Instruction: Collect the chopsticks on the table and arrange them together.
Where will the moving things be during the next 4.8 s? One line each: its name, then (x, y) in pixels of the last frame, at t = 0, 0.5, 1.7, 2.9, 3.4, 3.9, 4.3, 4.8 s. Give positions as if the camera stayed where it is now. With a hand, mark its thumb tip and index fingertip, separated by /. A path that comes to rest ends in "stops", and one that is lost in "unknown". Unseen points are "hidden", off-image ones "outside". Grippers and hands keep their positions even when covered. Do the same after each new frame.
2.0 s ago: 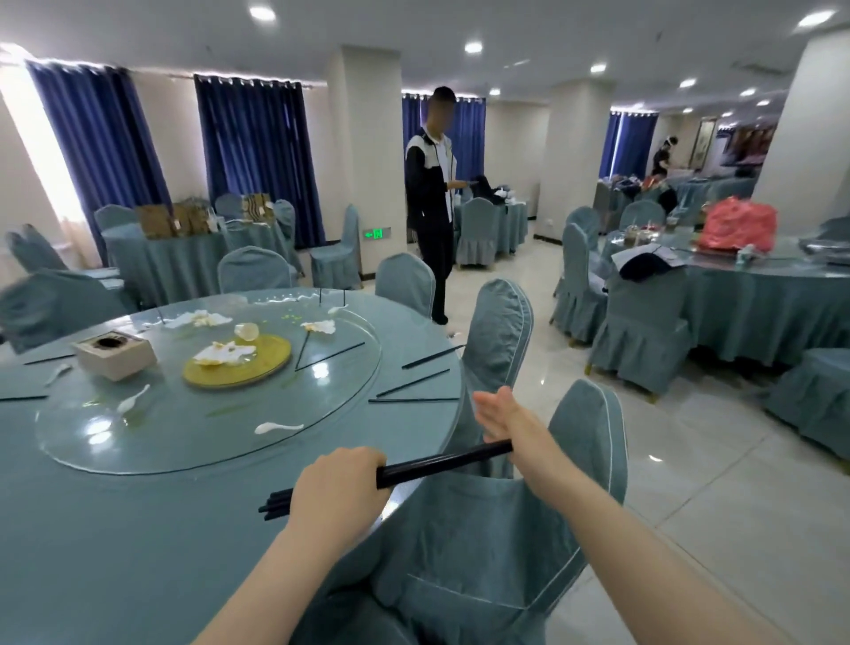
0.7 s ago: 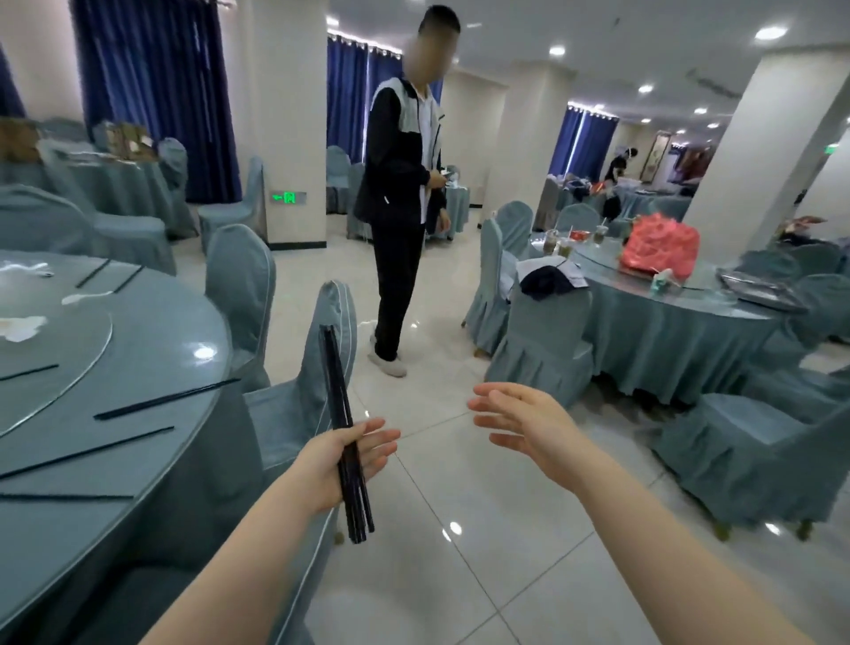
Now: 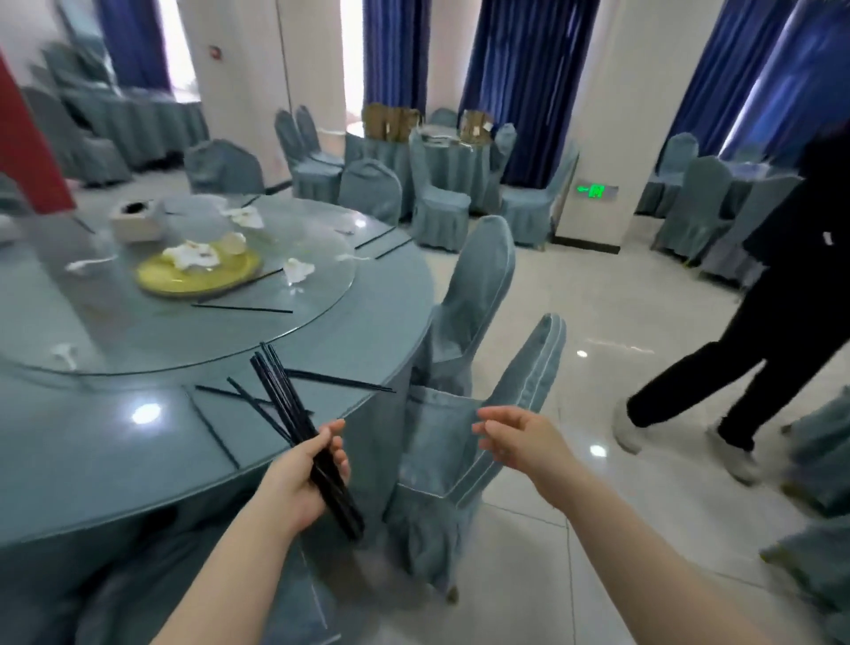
bundle of black chopsticks: (308, 446) (241, 420) (214, 445) (64, 563) (67, 571) (92, 520) (106, 503) (48, 461)
pair of black chopsticks: (337, 380) (337, 380) (217, 382) hidden hidden hidden hidden hidden
black chopstick: (212, 432) (212, 432) (212, 432) (212, 432) (178, 447) (127, 421) (92, 474) (97, 428)
black chopstick: (246, 398) (246, 398) (246, 398) (216, 416) (194, 442) (154, 416) (102, 465) (103, 420)
left hand: (331, 431)/(346, 425) (250, 395)/(264, 396) (211, 422)/(233, 406) (57, 548)/(74, 527) (60, 554)/(75, 533) (77, 481)/(100, 499) (80, 471)/(111, 459) (46, 437)/(82, 418)
right hand: (486, 426)/(478, 417) (417, 381)/(415, 389) (302, 380)/(308, 391) (204, 427)/(224, 410) (223, 435)/(230, 434) (183, 416)/(158, 428) (175, 435)/(150, 429) (175, 387)/(168, 390)

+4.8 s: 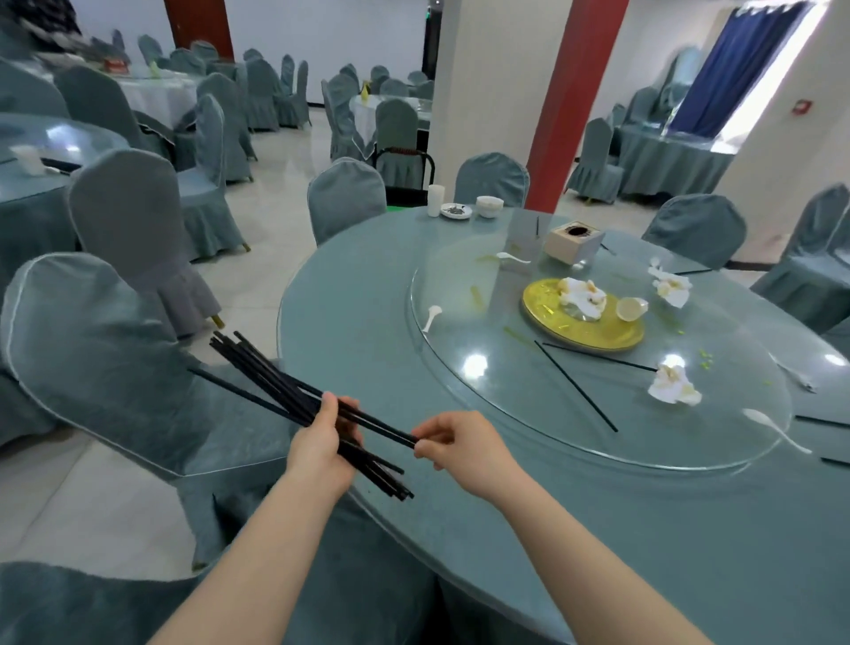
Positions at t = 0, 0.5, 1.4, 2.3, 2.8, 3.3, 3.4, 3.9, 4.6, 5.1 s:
bundle of black chopsticks: (311, 416) (407, 370) (449, 367) (416, 395) (394, 469) (556, 533) (652, 570) outside outside outside
black chopstick: (576, 386) (564, 368) (552, 363) (518, 361) (447, 423) (568, 507) (651, 536) hidden hidden hidden
black chopstick: (600, 356) (600, 356) (563, 360) (528, 358) (460, 425) (579, 501) (676, 533) hidden hidden hidden
left hand: (331, 396)/(352, 405) (409, 350)/(426, 357) (447, 347)/(460, 356) (420, 371)/(429, 381) (411, 444)/(423, 452) (580, 521)/(602, 527) (671, 552)/(693, 560) outside outside outside
right hand: (419, 446)/(412, 442) (579, 388)/(583, 391) (588, 369)/(588, 370) (553, 384)/(550, 383) (500, 484)/(466, 462) (654, 601)/(626, 571) outside/(728, 610) outside outside unknown

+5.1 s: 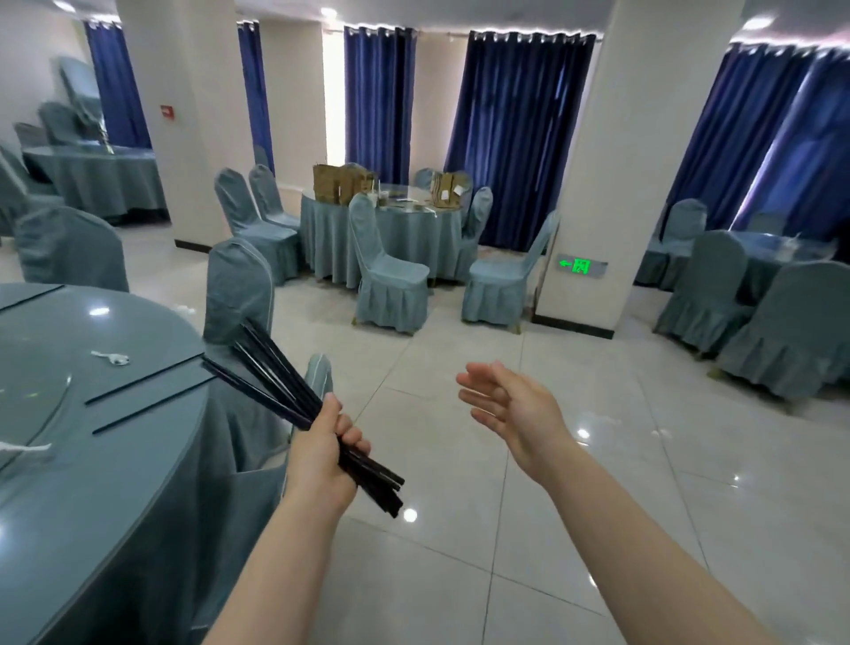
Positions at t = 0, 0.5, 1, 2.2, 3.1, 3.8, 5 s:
bundle of black chopsticks: (313, 420) (350, 361) (345, 308) (216, 347) (261, 360) (247, 362) outside
black chopstick: (143, 379) (143, 379) (143, 379) (162, 385) (145, 454) (163, 430) hidden
black chopstick: (154, 404) (154, 404) (154, 404) (154, 404) (163, 405) (189, 368) hidden
left hand: (335, 394)/(339, 407) (361, 344)/(365, 349) (349, 298)/(352, 298) (199, 345)/(206, 337) (242, 365)/(243, 356) (228, 361)/(224, 356) outside
right hand: (492, 363)/(465, 371) (488, 310)/(478, 311) (436, 273)/(429, 275) (226, 331)/(221, 334) (189, 380)/(187, 380) (217, 343)/(223, 332) (31, 255)/(36, 253)

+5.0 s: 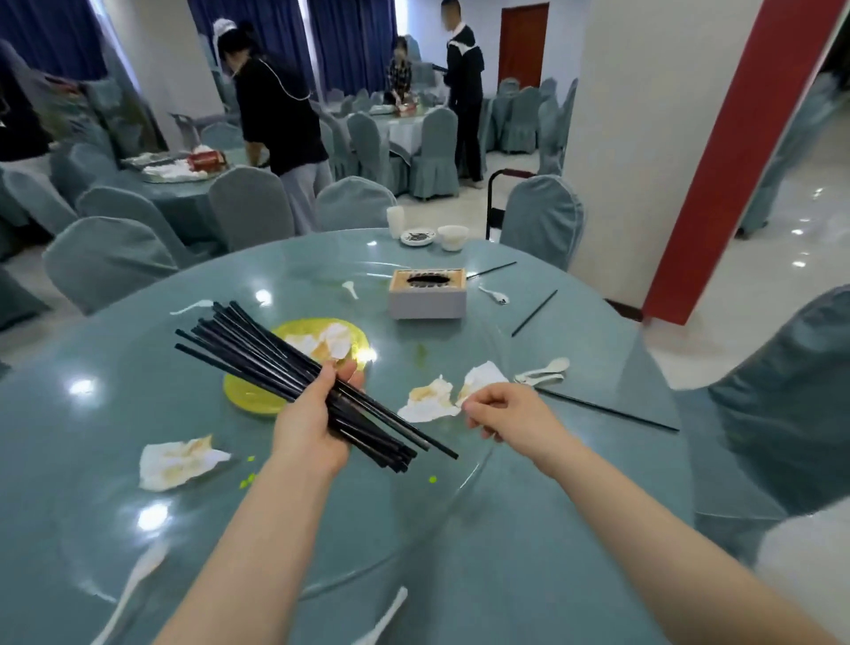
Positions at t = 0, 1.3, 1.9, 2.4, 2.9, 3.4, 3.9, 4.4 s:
bundle of black chopsticks: (305, 391) (419, 381) (393, 380) (299, 345) (192, 368) (78, 406) outside hidden
black chopstick: (606, 410) (530, 373) (419, 355) (340, 345) (240, 354) hidden hidden hidden
white paper cup: (325, 376) (325, 376) (325, 376) (325, 376) (317, 374) (261, 380) (260, 387) hidden
left hand: (337, 368)/(344, 362) (433, 357)/(433, 368) (412, 369)/(415, 373) (314, 333)/(318, 332) (201, 348)/(213, 344) (92, 372)/(97, 373) outside unknown
right hand: (467, 408)/(464, 415) (549, 403)/(545, 406) (441, 386)/(430, 373) (358, 337)/(353, 334) (316, 384)/(319, 359) (253, 402)/(257, 359) (233, 426)/(257, 334) unknown

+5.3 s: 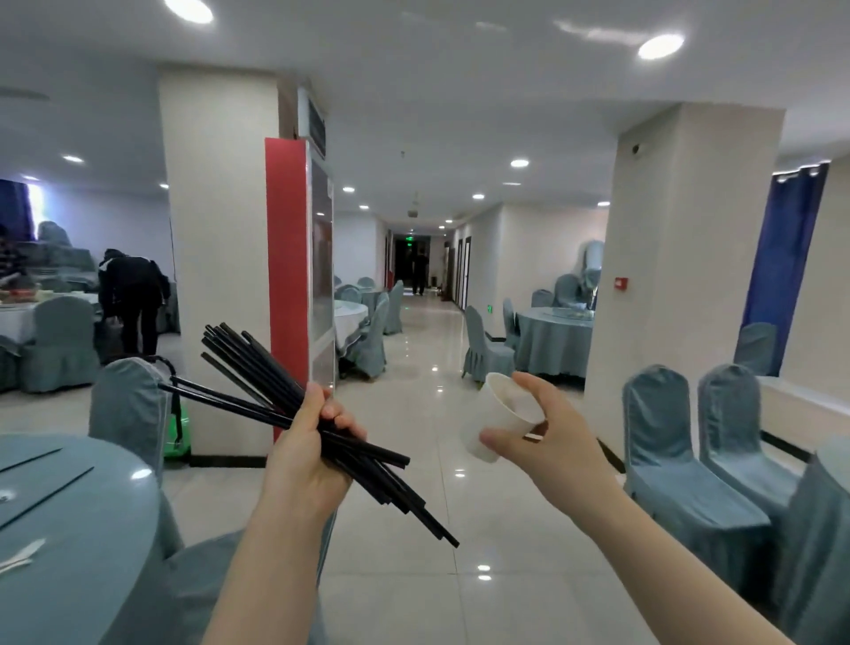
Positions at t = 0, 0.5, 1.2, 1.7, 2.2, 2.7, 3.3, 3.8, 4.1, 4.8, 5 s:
bundle of black chopsticks: (313, 418) (364, 357) (334, 349) (279, 342) (226, 354) (162, 365) (41, 378) outside outside outside outside
white paper cup: (501, 416) (463, 346) (387, 328) (317, 317) (235, 333) (159, 341) (36, 372) outside outside outside outside
left hand: (316, 377)/(329, 389) (360, 335)/(369, 340) (330, 337)/(337, 338) (273, 332)/(278, 333) (218, 348)/(221, 347) (149, 359)/(154, 357) (24, 372)/(29, 370) outside outside outside outside
right hand: (481, 433)/(508, 372) (457, 358)/(465, 328) (383, 335)/(382, 317) (316, 322)/(311, 307) (240, 336)/(227, 326) (167, 344)/(149, 333) (48, 375)/(26, 366) outside outside outside outside

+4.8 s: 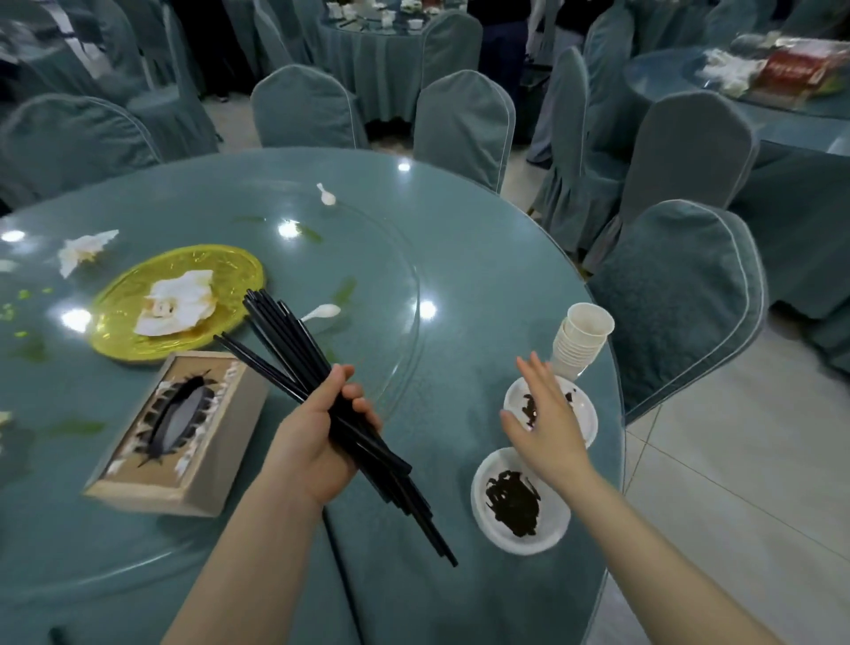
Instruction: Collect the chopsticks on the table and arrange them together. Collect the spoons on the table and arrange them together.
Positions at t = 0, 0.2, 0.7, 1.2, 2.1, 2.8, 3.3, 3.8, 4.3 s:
bundle of black chopsticks: (336, 406) (264, 474) outside outside outside (176, 612) (457, 577) (434, 544) (420, 539)
black chopstick: (343, 572) (343, 572) outside outside hidden hidden hidden hidden hidden
left hand: (345, 363)/(354, 370) (272, 424)/(278, 435) outside outside outside (231, 628)/(237, 615) outside/(279, 571) outside/(277, 581) outside
right hand: (502, 409)/(515, 358) (460, 488)/(460, 452) outside outside outside outside/(242, 590) (461, 603)/(466, 577) (431, 587)/(455, 523) (347, 605)/(346, 550)

